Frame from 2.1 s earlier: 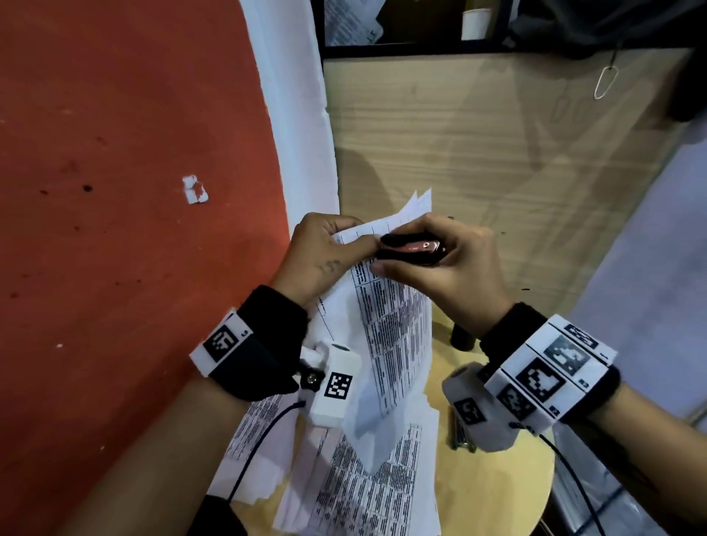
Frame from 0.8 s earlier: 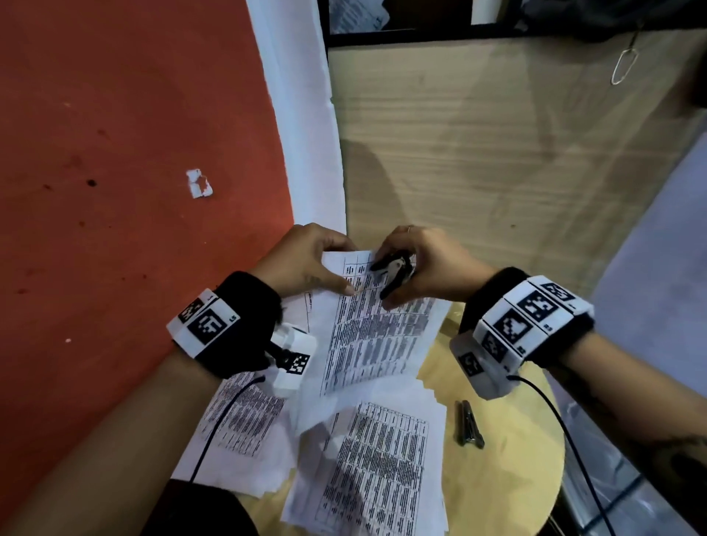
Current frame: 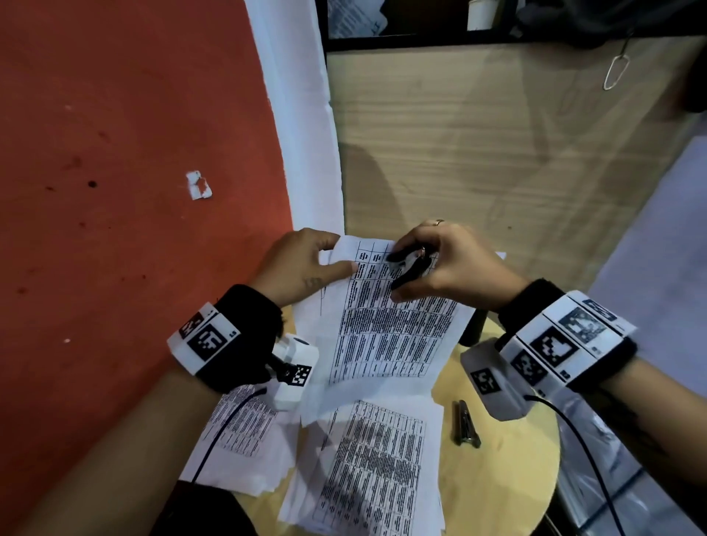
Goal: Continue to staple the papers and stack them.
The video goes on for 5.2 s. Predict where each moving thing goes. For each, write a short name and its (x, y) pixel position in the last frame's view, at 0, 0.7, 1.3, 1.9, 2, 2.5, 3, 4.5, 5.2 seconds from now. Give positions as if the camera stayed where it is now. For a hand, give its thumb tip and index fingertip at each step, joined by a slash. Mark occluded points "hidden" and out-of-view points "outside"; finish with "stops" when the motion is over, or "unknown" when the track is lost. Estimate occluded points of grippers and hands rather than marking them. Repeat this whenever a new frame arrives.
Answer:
black staple remover: (412, 264) (385, 260) (382, 262) (381, 261) (381, 261) (393, 248) (403, 251) (440, 270) (431, 376)
set of printed sheets: (381, 323) (397, 330) (381, 328) (384, 328) (386, 327) (385, 312) (368, 303) (370, 301) (258, 334)
left hand: (366, 262)/(362, 249) (376, 254)/(371, 249) (375, 256)/(372, 244) (361, 262)/(371, 244) (360, 263)/(373, 240) (364, 248)/(373, 234) (354, 241)/(353, 227) (301, 262)/(290, 244) (215, 316)/(207, 315)
right hand: (386, 298)/(386, 260) (378, 269)/(367, 239) (379, 265)/(362, 245) (370, 262)/(366, 249) (369, 262)/(365, 249) (367, 263)/(371, 235) (372, 267)/(381, 242) (426, 284)/(428, 262) (422, 363)/(424, 369)

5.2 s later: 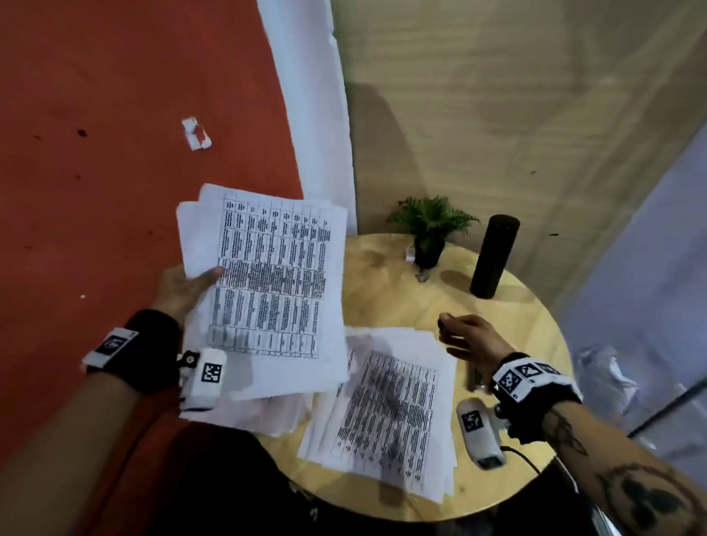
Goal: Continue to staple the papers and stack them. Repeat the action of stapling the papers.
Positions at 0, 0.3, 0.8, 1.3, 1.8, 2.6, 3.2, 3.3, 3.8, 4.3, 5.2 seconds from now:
black staple remover: (445, 326) (412, 383) (421, 400) (424, 403) (422, 403) (456, 349) (424, 272) (423, 262) (431, 232) (437, 215) (405, 203)
set of printed sheets: (268, 287) (269, 318) (270, 337) (293, 325) (239, 378) stops
set of printed sheets: (387, 407) (387, 407) (387, 407) (387, 407) (387, 407) (397, 362) (397, 296) (395, 293) (402, 276) (408, 271) (387, 283)
left hand: (222, 269)/(214, 268) (230, 301)/(222, 310) (230, 336)/(222, 335) (271, 346)/(252, 325) (374, 367)/(345, 362) (368, 330)/(363, 326) (363, 284)/(358, 278) (363, 281)/(360, 273) (363, 218)/(338, 189) (388, 197)/(362, 192) (370, 199)/(357, 202)
right hand: (437, 313)/(438, 320) (405, 371)/(412, 381) (414, 380)/(411, 403) (418, 389)/(412, 403) (416, 389)/(417, 399) (449, 348)/(454, 349) (402, 294)/(405, 263) (397, 286)/(402, 254) (397, 260)/(408, 227) (397, 241)/(413, 211) (391, 224)/(392, 186)

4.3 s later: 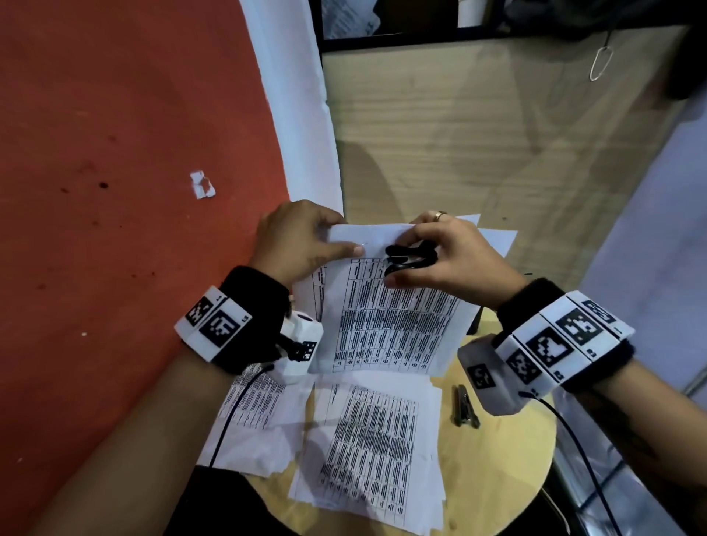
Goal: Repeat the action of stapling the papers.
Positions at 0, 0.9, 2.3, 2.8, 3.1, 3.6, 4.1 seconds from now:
black staple remover: (411, 257) (386, 247) (371, 257) (375, 247) (380, 238) (386, 235) (398, 248)
set of printed sheets: (389, 304) (370, 312) (371, 335) (376, 331) (367, 304) (371, 301) (350, 280)
left hand: (371, 243)/(350, 239) (357, 244)/(346, 247) (353, 260)/(355, 250) (357, 251)/(363, 244) (354, 240)/(357, 235) (359, 233)/(359, 236) (355, 225)/(349, 221)
right hand: (379, 278)/(392, 254) (374, 265)/(375, 234) (362, 259)/(354, 244) (355, 259)/(355, 234) (355, 253)/(360, 220) (358, 250)/(366, 216) (377, 259)/(384, 242)

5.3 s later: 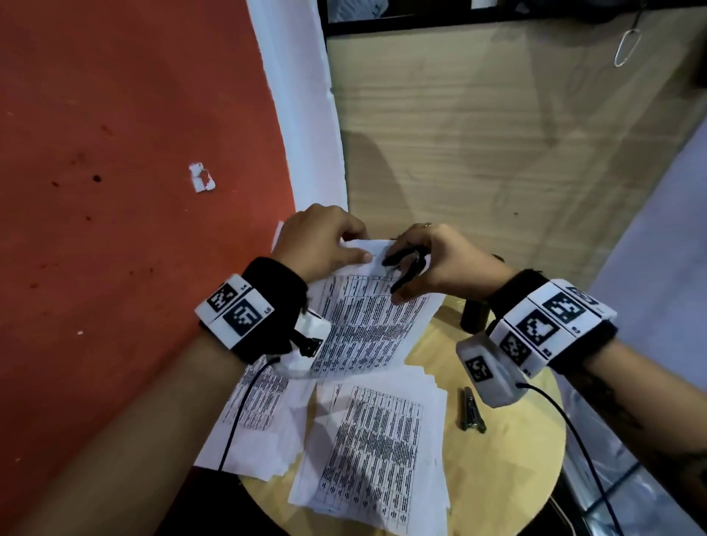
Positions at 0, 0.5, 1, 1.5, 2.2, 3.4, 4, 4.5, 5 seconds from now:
black staple remover: (408, 266) (398, 263) (398, 261) (398, 259) (399, 253) (421, 269) (429, 292) (453, 277) (427, 296)
set of printed sheets: (359, 313) (369, 341) (378, 346) (370, 346) (375, 342) (348, 312) (355, 321) (375, 315) (356, 332)
left hand: (374, 254)/(366, 245) (381, 264)/(369, 252) (385, 262)/(382, 247) (388, 259)/(388, 241) (374, 261)/(380, 242) (359, 237)/(347, 243) (349, 259)/(349, 258) (280, 256)/(281, 253) (324, 323)/(311, 312)
right hand: (389, 302)/(383, 262) (388, 274)/(382, 239) (387, 270)/(382, 237) (389, 262)/(382, 239) (383, 260)/(381, 240) (398, 279)/(408, 262) (412, 311)/(412, 287) (465, 300)/(437, 268) (418, 297)/(421, 285)

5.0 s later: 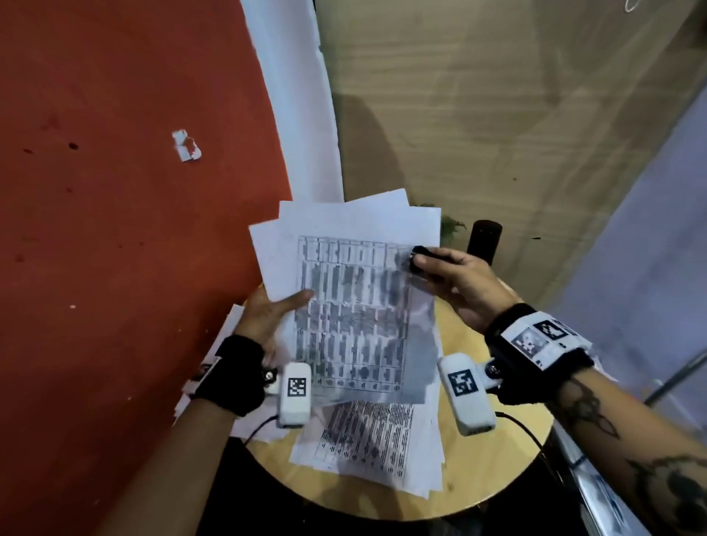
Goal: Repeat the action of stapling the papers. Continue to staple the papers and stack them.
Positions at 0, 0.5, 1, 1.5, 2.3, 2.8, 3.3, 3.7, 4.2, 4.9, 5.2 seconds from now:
black staple remover: (421, 260) (425, 405) (430, 416) (400, 403) (398, 412) (399, 412) (456, 343) (420, 290) (420, 261) (440, 213) (425, 264)
set of printed sheets: (351, 301) (236, 357) (250, 366) (240, 368) (227, 362) stops
set of printed sheets: (367, 437) (367, 437) (367, 437) (367, 437) (367, 437) (373, 415) (384, 367) (386, 323) (388, 300) (377, 296) (354, 312)
left hand: (317, 291)/(304, 280) (214, 328)/(188, 331) (235, 333)/(223, 332) (296, 397)/(293, 363) (360, 360)/(337, 346) (349, 361)/(344, 359) (352, 322)/(347, 313) (356, 296)/(353, 289) (366, 258)/(350, 226) (362, 223)/(330, 207) (359, 229)/(328, 206)
right hand: (411, 261)/(416, 249) (410, 393)/(419, 416) (423, 398)/(423, 419) (387, 399)/(393, 399) (387, 406)/(392, 407) (390, 406)/(395, 406) (435, 341)/(447, 336) (399, 310)/(406, 287) (395, 286)/(402, 256) (403, 232)/(418, 199) (441, 237)/(414, 246)

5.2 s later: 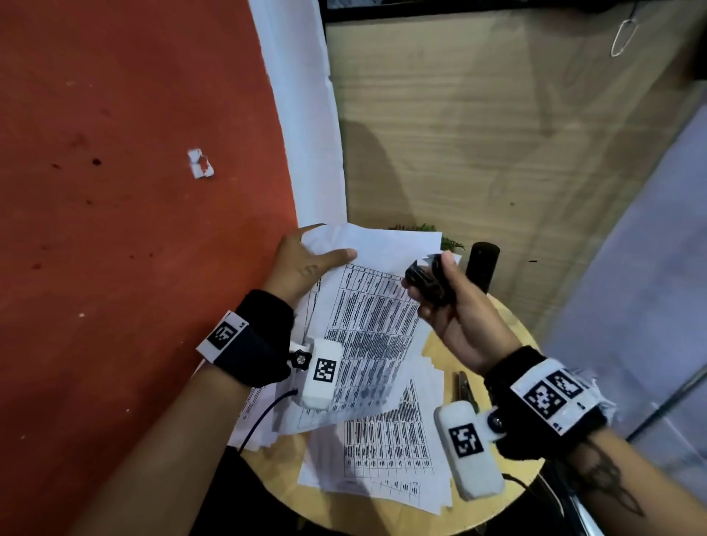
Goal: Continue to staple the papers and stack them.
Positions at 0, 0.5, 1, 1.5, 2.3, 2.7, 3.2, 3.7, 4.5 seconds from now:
black staple remover: (429, 281) (414, 261) (397, 249) (398, 240) (408, 233) (414, 232) (427, 214) (423, 267) (407, 246)
set of printed sheets: (359, 326) (372, 342) (373, 350) (382, 348) (385, 321) (395, 321) (389, 298) (369, 302) (374, 290)
left hand: (368, 247)/(338, 224) (382, 240)/(356, 224) (380, 246)/(365, 236) (395, 233)/(378, 219) (379, 235)/(371, 215) (384, 229)/(367, 212) (394, 226)/(378, 220) (376, 219)/(355, 194) (376, 234)/(353, 187)
right hand: (444, 256)/(419, 264) (383, 286)/(394, 234) (388, 264)/(382, 227) (392, 255)/(378, 224) (384, 245)/(384, 217) (383, 246)/(388, 219) (389, 218)/(403, 219) (407, 279)/(415, 258) (390, 271)/(384, 235)

